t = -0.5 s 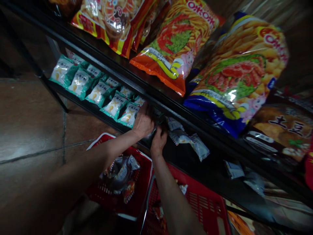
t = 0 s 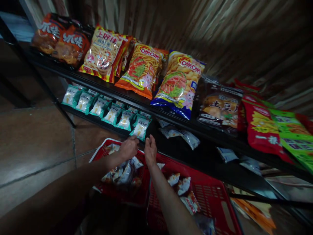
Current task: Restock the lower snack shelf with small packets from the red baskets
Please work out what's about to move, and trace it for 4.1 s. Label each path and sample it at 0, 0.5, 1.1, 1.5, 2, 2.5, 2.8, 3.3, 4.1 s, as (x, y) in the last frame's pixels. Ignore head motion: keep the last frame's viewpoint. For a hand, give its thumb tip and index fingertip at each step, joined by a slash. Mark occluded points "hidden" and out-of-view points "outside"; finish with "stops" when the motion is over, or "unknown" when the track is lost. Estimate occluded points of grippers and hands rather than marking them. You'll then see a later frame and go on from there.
left hand: (135, 145)/(140, 144) (140, 160)/(142, 154) (135, 138)/(136, 128) (135, 135)/(137, 127) (137, 135)/(138, 127) (138, 134)/(139, 127) (137, 134)/(139, 127) (136, 134)/(140, 127) (140, 145)/(143, 139)
right hand: (148, 138)/(149, 135) (146, 147)/(146, 140) (146, 136)/(145, 131) (147, 131)/(146, 127) (145, 130)/(145, 126) (145, 130)/(145, 125) (144, 131)/(144, 125) (142, 133)/(144, 126) (145, 135)/(145, 128)

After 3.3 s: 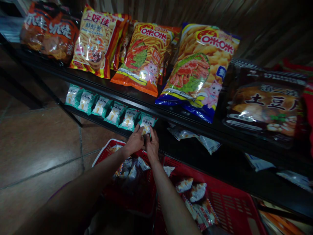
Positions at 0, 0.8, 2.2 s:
left hand: (141, 136)/(145, 128) (145, 150)/(148, 143) outside/(132, 220)
right hand: (148, 135)/(149, 127) (151, 138)/(150, 130) (132, 219)/(127, 208)

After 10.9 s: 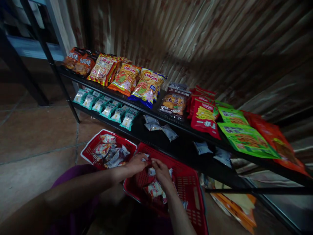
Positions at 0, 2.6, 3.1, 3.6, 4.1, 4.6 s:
white and orange snack packet with striped edges: (151, 120) (154, 124) (158, 128) (157, 131) (156, 134) (151, 140)
left hand: (146, 162)/(150, 160) (144, 175)/(143, 176) (144, 169)/(143, 170) (144, 167)/(146, 167) (144, 136)/(144, 134) (145, 137)/(145, 136)
right hand: (152, 161)/(149, 159) (149, 131)/(150, 128) (152, 132)/(155, 127) unknown

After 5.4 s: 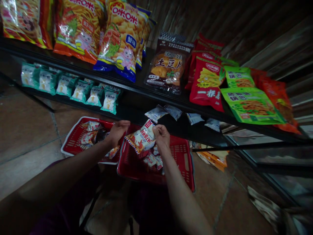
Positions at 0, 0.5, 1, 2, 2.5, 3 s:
white and orange snack packet with striped edges: (143, 138) (140, 143) (133, 129) (131, 125) (129, 127) (133, 130)
left hand: (130, 128)/(131, 124) (143, 136)/(142, 135) (133, 125)/(134, 124) (127, 117)/(127, 117) (123, 117)/(123, 119) (127, 123)/(129, 123)
right hand: (153, 127)/(155, 129) (146, 129)/(147, 131) (147, 129)/(147, 126) (137, 135)/(138, 133) (133, 136)/(136, 138) (134, 136)/(138, 137)

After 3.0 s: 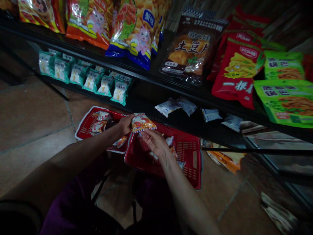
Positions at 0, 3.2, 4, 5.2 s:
right hand: (144, 129)/(148, 130) (149, 129)/(151, 120) (139, 135)/(147, 120) (150, 125)/(150, 121)

